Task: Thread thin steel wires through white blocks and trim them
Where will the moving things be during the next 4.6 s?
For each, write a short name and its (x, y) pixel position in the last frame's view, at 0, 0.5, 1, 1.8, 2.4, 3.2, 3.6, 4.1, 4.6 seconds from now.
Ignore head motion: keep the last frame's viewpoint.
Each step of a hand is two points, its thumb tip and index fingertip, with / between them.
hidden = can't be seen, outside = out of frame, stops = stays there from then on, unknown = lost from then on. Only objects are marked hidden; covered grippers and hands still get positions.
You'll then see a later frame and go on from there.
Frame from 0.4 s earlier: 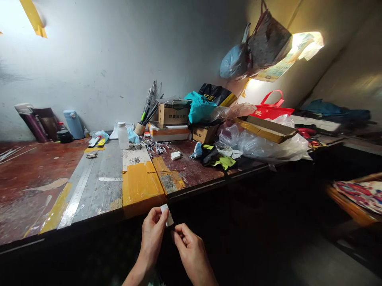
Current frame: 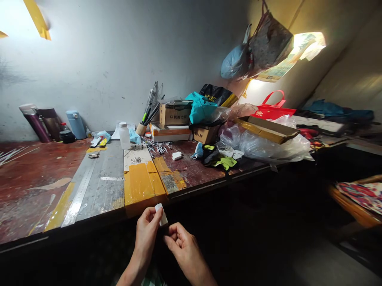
small white block: (161, 214) (166, 215) (166, 221) (164, 220) (169, 217) (162, 208) (170, 217) (161, 213) (166, 215)
long thin steel wire: (154, 189) (157, 190) (159, 197) (157, 194) (161, 191) (167, 223) (161, 194) (155, 192) (158, 193)
left hand: (163, 208)/(162, 214) (168, 207)/(167, 213) (169, 212)/(166, 219) (166, 212)/(164, 220) (171, 210)/(169, 216) (165, 203)/(164, 207) (172, 211)/(170, 217) (163, 206)/(162, 212) (168, 209)/(165, 216)
right hand: (165, 234)/(166, 239) (171, 232)/(172, 238) (172, 235)/(170, 248) (170, 235)/(167, 245) (173, 231)/(172, 239) unknown

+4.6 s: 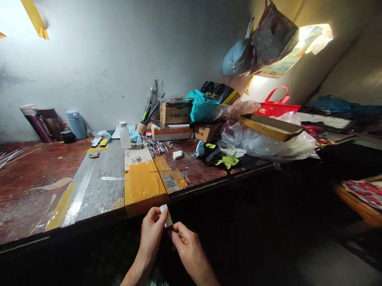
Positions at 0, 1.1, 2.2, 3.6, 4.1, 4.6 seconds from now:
long thin steel wire: (159, 193) (164, 215) (161, 203) (165, 216) (171, 230) (166, 212)
right hand: (170, 229)/(169, 238) (178, 251)/(176, 267) (175, 240)/(172, 252) (177, 251)/(174, 262) unknown

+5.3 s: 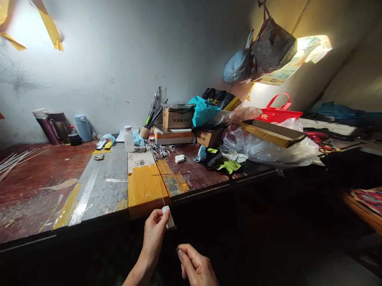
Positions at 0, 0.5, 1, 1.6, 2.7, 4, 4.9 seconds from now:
small white block: (168, 217) (159, 208) (170, 224) (180, 241) (161, 213) stops
long thin steel wire: (167, 213) (168, 231) (176, 249) (185, 269) (172, 249) (174, 234) (172, 234)
left hand: (171, 209)/(170, 217) (161, 202)/(162, 201) (180, 277)/(181, 268) (179, 246)/(185, 234) (167, 210)/(165, 218) (173, 212)/(170, 222) (173, 210)/(169, 220)

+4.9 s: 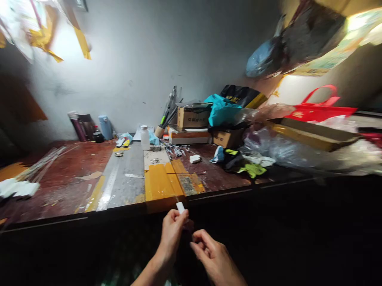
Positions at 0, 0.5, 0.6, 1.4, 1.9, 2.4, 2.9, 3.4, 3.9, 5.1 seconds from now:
small white block: (181, 211) (184, 208) (184, 207) (184, 212) (186, 211) (184, 209) (183, 207) (185, 207) (169, 233) (160, 232)
long thin steel wire: (189, 232) (188, 217) (187, 214) (193, 235) (192, 232) (204, 263) (196, 240) (134, 268) hidden hidden
left hand: (191, 209)/(186, 218) (190, 205)/(185, 213) (190, 206)/(184, 214) (192, 209)/(187, 218) (193, 210)/(190, 218) (191, 206)/(188, 216) (190, 206)/(189, 213) (189, 214)/(194, 213) (168, 239)/(173, 236) (158, 238)/(165, 232)

